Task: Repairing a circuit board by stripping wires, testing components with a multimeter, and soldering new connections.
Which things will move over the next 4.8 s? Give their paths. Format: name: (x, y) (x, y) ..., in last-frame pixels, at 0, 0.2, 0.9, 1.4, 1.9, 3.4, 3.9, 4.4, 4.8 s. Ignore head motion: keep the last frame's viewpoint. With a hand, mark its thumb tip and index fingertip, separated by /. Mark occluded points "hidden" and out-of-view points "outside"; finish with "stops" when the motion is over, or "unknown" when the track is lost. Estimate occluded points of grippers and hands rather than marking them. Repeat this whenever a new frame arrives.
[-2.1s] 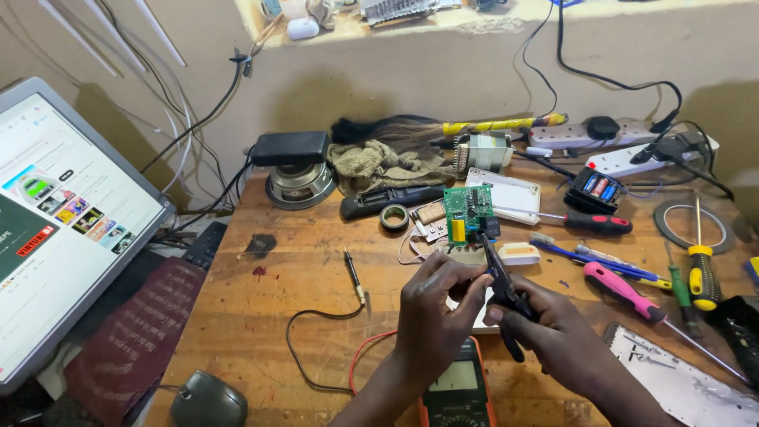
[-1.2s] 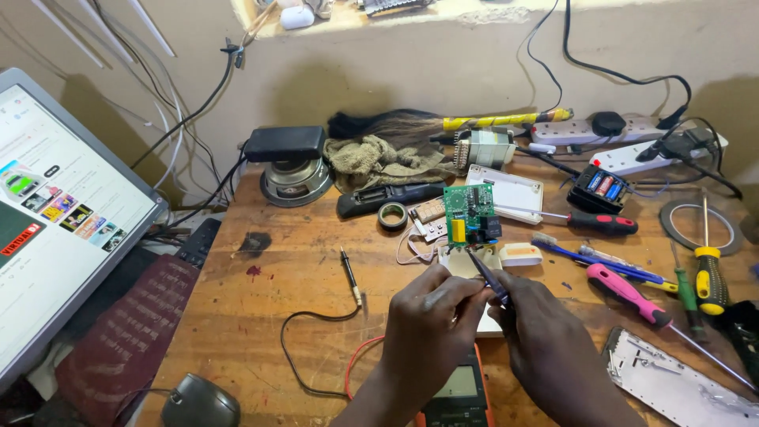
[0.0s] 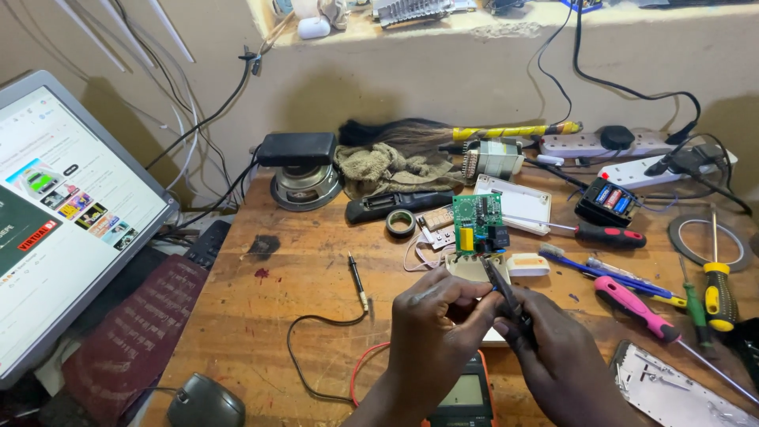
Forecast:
black long-nose pliers: (510, 302) (509, 304) (513, 308) (516, 320) (519, 309) (513, 306) stops
small blue electronic component: hidden hidden hidden (494, 301) (504, 285) hidden hidden hidden hidden
left hand: (497, 296)/(489, 294) (492, 297)/(483, 301) (495, 294)/(491, 298) (496, 304)/(492, 311) (498, 290)/(494, 289) (511, 307)/(494, 306) (510, 309)/(498, 306) (507, 309)/(490, 311) (505, 310)/(489, 307)
right hand: (503, 326)/(498, 291) (500, 326)/(498, 292) (506, 330)/(495, 318) (510, 336)/(488, 346) (506, 323)/(492, 308) (507, 325)/(499, 302) (507, 331)/(500, 298) (503, 334)/(500, 292) (501, 330)/(497, 302)

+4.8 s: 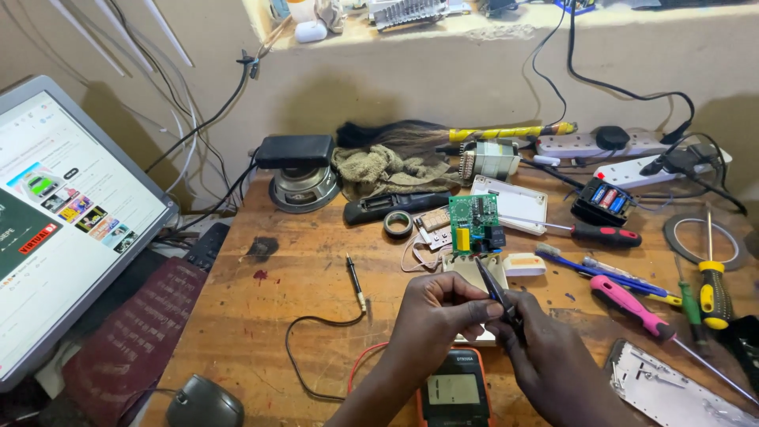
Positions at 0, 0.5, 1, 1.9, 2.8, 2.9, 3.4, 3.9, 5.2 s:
black long-nose pliers: (504, 304) (508, 314) (508, 295) (498, 300) (495, 298) (495, 298) (506, 307) (498, 336) (559, 300)
small blue electronic component: hidden (489, 294) (477, 269) (466, 259) (467, 258) (467, 258) (475, 272) (479, 295) (499, 303)
left hand: (499, 308)/(485, 305) (483, 292)/(488, 306) (467, 273)/(475, 276) (458, 267)/(465, 264) (456, 265)/(467, 265) (457, 267)/(467, 264) (459, 275)/(472, 269) (468, 289)/(477, 298) (488, 297)/(494, 304)
right hand: (497, 328)/(494, 300) (490, 321)/(479, 317) (500, 312)/(489, 295) (489, 323)/(491, 299) (489, 321)/(493, 306) (489, 322)/(493, 303) (504, 324)/(504, 306) (475, 355)/(462, 317) (534, 311)/(518, 299)

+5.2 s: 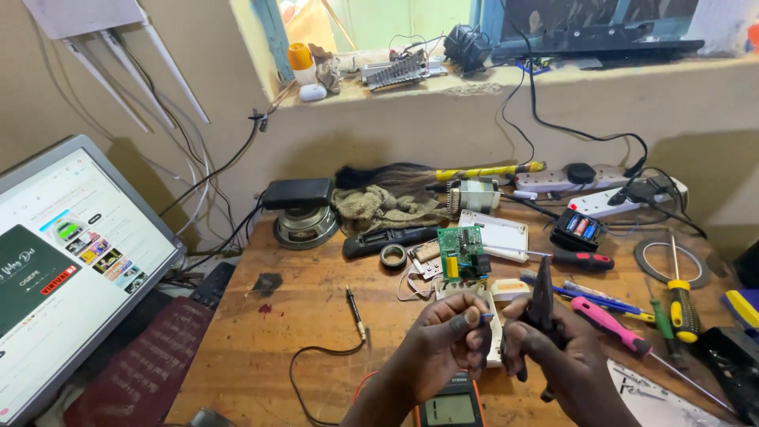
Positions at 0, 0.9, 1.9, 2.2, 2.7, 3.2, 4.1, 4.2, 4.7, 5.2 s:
black long-nose pliers: (540, 313) (529, 327) (485, 325) (491, 322) (494, 322) (496, 320) (494, 320) stops
small blue electronic component: (487, 317) hidden (460, 285) (465, 287) stops
left hand: (478, 311)/(484, 317) (501, 324)/(497, 323) (451, 286)/(456, 286) (458, 289)/(460, 289) (461, 293)/(463, 293) (460, 290)/(462, 292) (462, 293)/(466, 300) (462, 292)/(464, 296) (461, 292)/(464, 297) (456, 295)/(458, 293)
right hand: (519, 324)/(506, 315) (511, 328)/(504, 323) (476, 339)/(465, 329) (481, 336)/(479, 330) (485, 333)/(489, 331) (486, 331)/(493, 328) (484, 331)/(494, 331) (484, 330)/(494, 330) (483, 332)/(496, 333) (482, 342)/(496, 344)

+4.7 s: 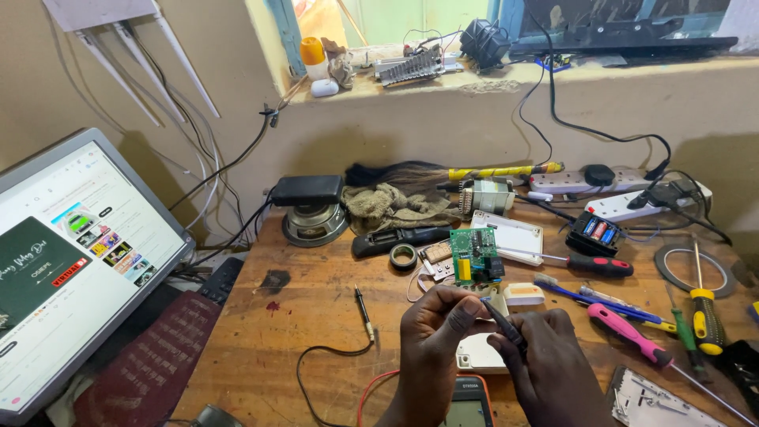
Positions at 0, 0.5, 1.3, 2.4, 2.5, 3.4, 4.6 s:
black long-nose pliers: (506, 327) (503, 332) (544, 321) (555, 333) stops
small blue electronic component: (484, 300) (479, 298) hidden hidden hidden (507, 345) (518, 340)
left hand: (474, 299)/(477, 304) (469, 302)/(471, 300) (504, 328)/(500, 326) (511, 338)/(506, 339) (513, 341)/(511, 336) (499, 336)/(502, 350) (510, 341)/(506, 344)
right hand: (494, 340)/(507, 340) (493, 349)/(508, 352) (517, 325)/(507, 322) (529, 338)/(519, 338) (531, 340)/(522, 334) (524, 346)/(516, 346) (529, 342)/(524, 341)

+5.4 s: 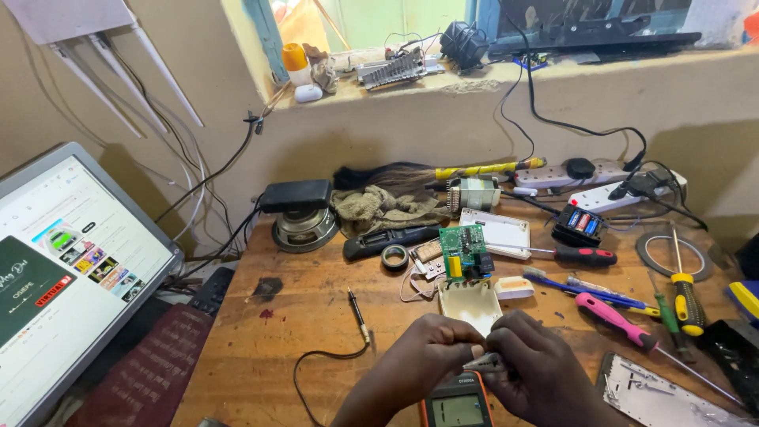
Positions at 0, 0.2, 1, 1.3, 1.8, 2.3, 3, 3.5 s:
black long-nose pliers: (496, 363) (525, 332) (514, 323) (502, 321) (502, 325) (503, 327) stops
small blue electronic component: (480, 341) (473, 343) (488, 324) (462, 289) (475, 297) stops
left hand: (481, 351)/(492, 358) (470, 342)/(492, 342) (481, 324)/(476, 333) (455, 296)/(462, 298) (471, 305)/(475, 301) (476, 310)/(476, 308) (475, 321)/(472, 309) (466, 310)/(474, 303)
right hand: (485, 359)/(493, 356) (517, 331)/(526, 331) (495, 327)/(487, 331) (489, 331)/(485, 333) (494, 328)/(493, 323) (492, 329)/(510, 337) (489, 329)/(502, 345) (486, 339)/(505, 344)

